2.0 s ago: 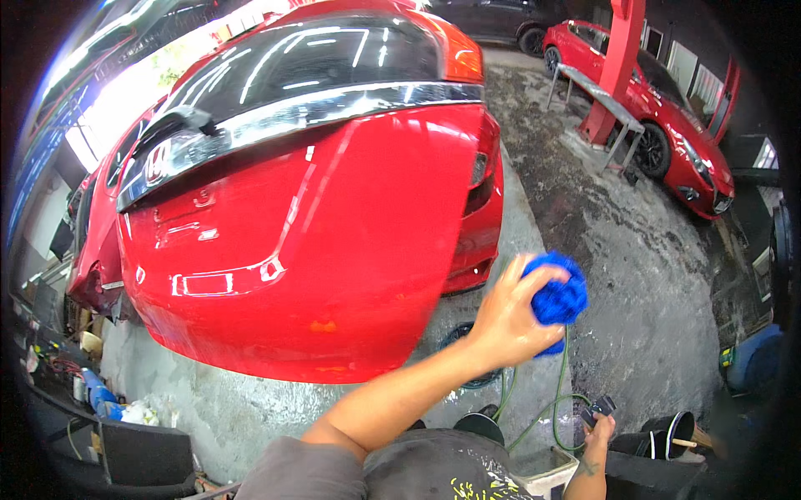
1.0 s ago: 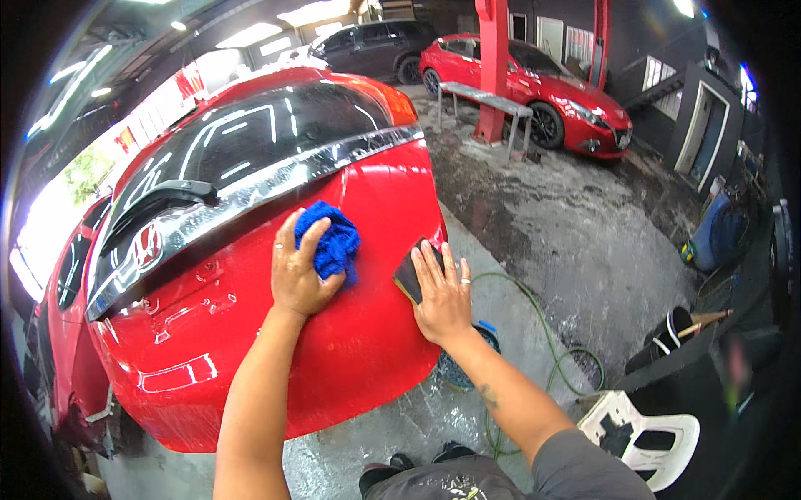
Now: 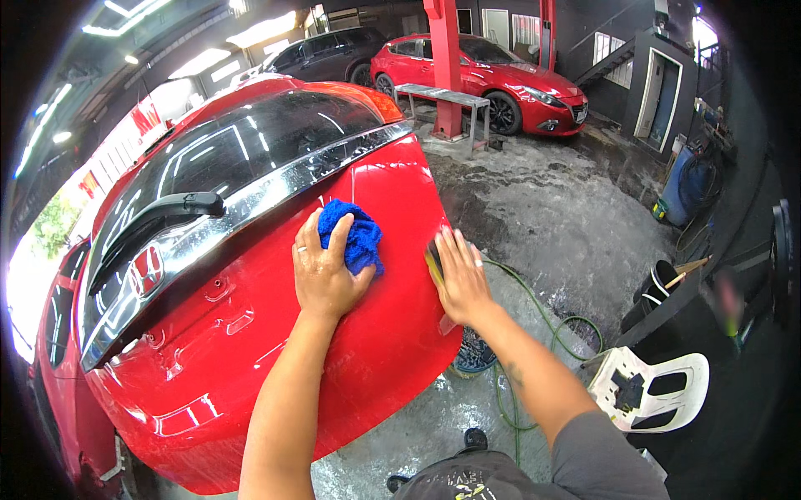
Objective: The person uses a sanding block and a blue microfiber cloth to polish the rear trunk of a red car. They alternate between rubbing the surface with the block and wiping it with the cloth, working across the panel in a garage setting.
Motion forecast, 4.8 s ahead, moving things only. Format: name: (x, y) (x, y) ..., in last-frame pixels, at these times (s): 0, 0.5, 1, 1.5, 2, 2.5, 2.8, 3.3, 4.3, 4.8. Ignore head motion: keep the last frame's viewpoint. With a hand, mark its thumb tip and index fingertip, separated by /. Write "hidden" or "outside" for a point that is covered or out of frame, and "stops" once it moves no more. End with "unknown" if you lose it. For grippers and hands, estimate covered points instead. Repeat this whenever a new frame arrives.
blue microfiber cloth: (353, 237) (351, 235) (348, 237) (339, 243) (341, 243) (346, 242) (348, 240) (346, 243) (350, 236) (269, 306)
black and yellow sanding block: (437, 266) (422, 208) (425, 207) (436, 264) (408, 187) (395, 168) (399, 158) (381, 174) (382, 306) (423, 270)
left hand: (360, 262)/(346, 215) (358, 259)/(348, 213) (353, 262)/(343, 216) (347, 262)/(333, 219) (349, 269)/(335, 222) (355, 266)/(342, 221) (358, 266)/(344, 219) (354, 267)/(342, 220) (356, 255)/(348, 212) (279, 328)/(269, 291)
right hand: (436, 271)/(440, 236) (422, 221)/(428, 186) (427, 223)/(429, 184) (443, 280)/(436, 238) (404, 194)/(410, 163) (396, 174)/(406, 144) (399, 164)/(409, 137) (385, 179)/(392, 150) (381, 320)/(385, 282) (418, 281)/(417, 249)

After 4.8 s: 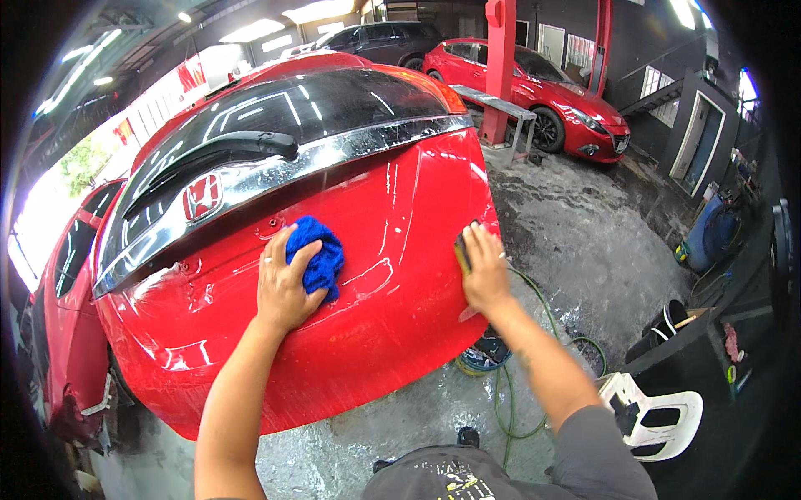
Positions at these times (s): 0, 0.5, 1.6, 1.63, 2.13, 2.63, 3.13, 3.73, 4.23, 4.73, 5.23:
blue microfiber cloth: (317, 256) (314, 257) (316, 260) (317, 260) (318, 258) (311, 261) (310, 262) (308, 264) (315, 262) (310, 266) (299, 270)
black and yellow sanding block: (464, 252) (435, 245) (403, 267) (397, 288) (466, 251) (445, 260) (398, 305) (411, 288) (480, 246) (467, 237) (470, 254)
right hand: (458, 262)/(462, 232) (429, 265)/(432, 230) (396, 296)/(401, 256) (391, 308)/(396, 267) (459, 256)/(469, 227) (434, 267)/(456, 240) (392, 308)/(409, 275) (410, 288)/(423, 254) (459, 254)/(477, 232) (460, 248)/(473, 222) (468, 256)/(477, 228)

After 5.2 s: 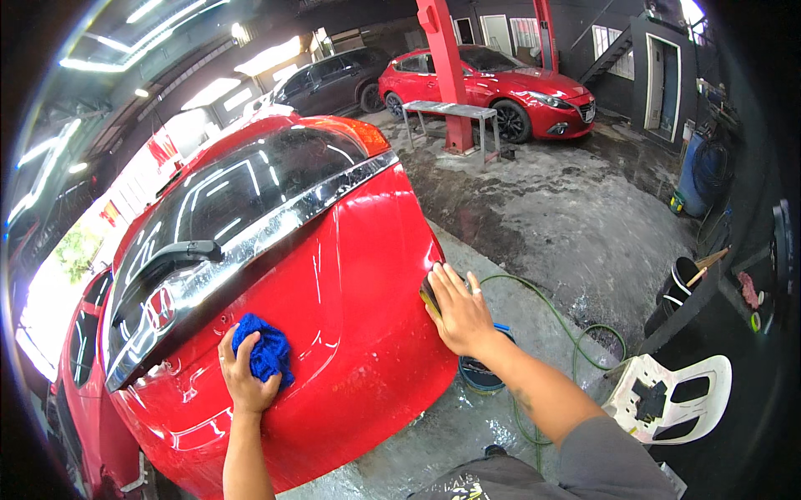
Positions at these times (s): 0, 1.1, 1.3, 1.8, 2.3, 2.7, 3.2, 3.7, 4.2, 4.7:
black and yellow sanding block: (431, 297) (407, 191) (420, 253) (392, 198) (362, 222) (397, 190) (370, 324) (357, 312) (346, 253) (348, 220)
right hand: (427, 300)/(433, 268) (405, 206)/(411, 181) (412, 254)/(414, 224) (381, 210)/(390, 183) (366, 218)/(378, 189) (389, 192)/(401, 172) (363, 334)/(361, 292) (351, 315)/(355, 272) (342, 265)/(352, 225) (342, 234)/(354, 199)

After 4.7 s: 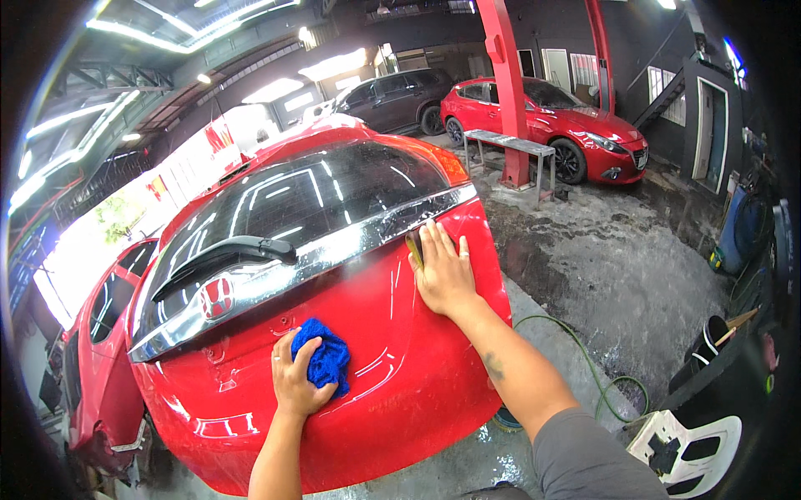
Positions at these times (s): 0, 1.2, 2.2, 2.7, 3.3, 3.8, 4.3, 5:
blue microfiber cloth: (323, 356) (317, 361) (323, 356) (337, 360) (363, 386) (201, 419) (286, 431) (275, 439)
black and yellow sanding block: (416, 249) (440, 245) (481, 338) (487, 348) (414, 365) (414, 369) (420, 366) (358, 410)
left hand: (328, 377)/(316, 342) (323, 382)/(311, 346) (322, 379)/(311, 339) (360, 380)/(342, 355) (376, 396)/(358, 383) (214, 422)/(197, 414) (303, 443)/(280, 428) (289, 446)/(267, 429)
right hand: (409, 261)/(424, 229) (438, 246)/(452, 220) (460, 357)/(472, 317) (476, 350)/(472, 321) (418, 367)/(397, 341) (419, 373)/(400, 346) (418, 370)/(404, 342) (357, 409)/(355, 388)

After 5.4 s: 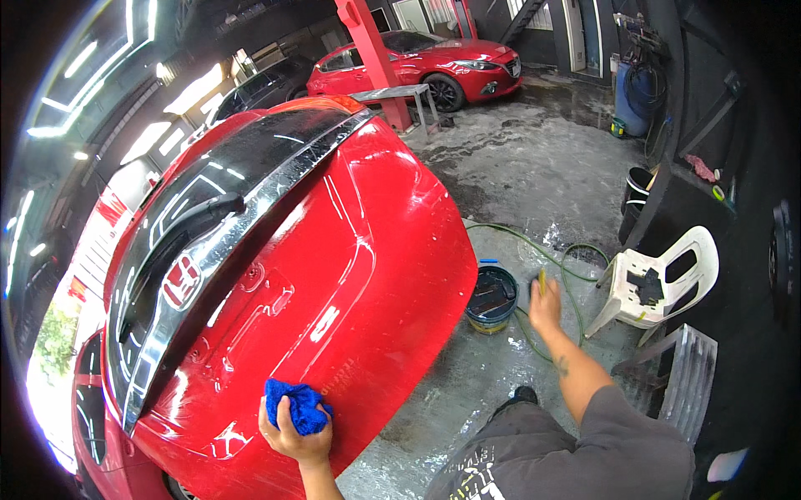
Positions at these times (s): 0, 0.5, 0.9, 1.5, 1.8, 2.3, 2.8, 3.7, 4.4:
blue microfiber cloth: (294, 408) (290, 410) (289, 392) (354, 231) (364, 229) (356, 234) stops
black and yellow sanding block: (542, 282) (558, 369) (525, 355) (437, 237) (368, 344) (393, 307) (384, 300) (433, 281) (442, 201)
right hand: (539, 285)/(542, 284) (560, 366)/(564, 360) (522, 360)/(523, 346) (419, 251)/(439, 223) (342, 365)/(372, 317) (365, 332)/(399, 291) (363, 320)/(394, 277) (409, 296)/(436, 257) (426, 234)/(438, 196)

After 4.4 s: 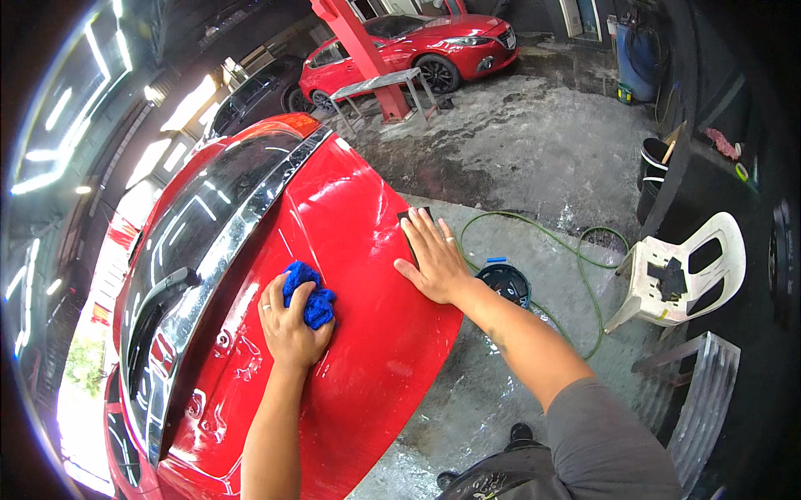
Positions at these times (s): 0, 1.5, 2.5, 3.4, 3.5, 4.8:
blue microfiber cloth: (309, 295) (308, 296) (323, 312) (323, 312) (322, 312) (314, 318)
black and yellow sanding block: (412, 230) (363, 389) (406, 399) (445, 303) (444, 304) (487, 291)
left hand: (321, 315)/(308, 289) (323, 310)/(308, 285) (337, 332)/(321, 301) (338, 330)/(323, 300) (336, 331)/(322, 301) (329, 337)/(315, 307)
right hand: (397, 273)/(408, 225) (342, 421)/(361, 370) (376, 415)/(413, 377) (414, 319)/(451, 283) (417, 327)/(450, 289) (486, 309)/(492, 301)

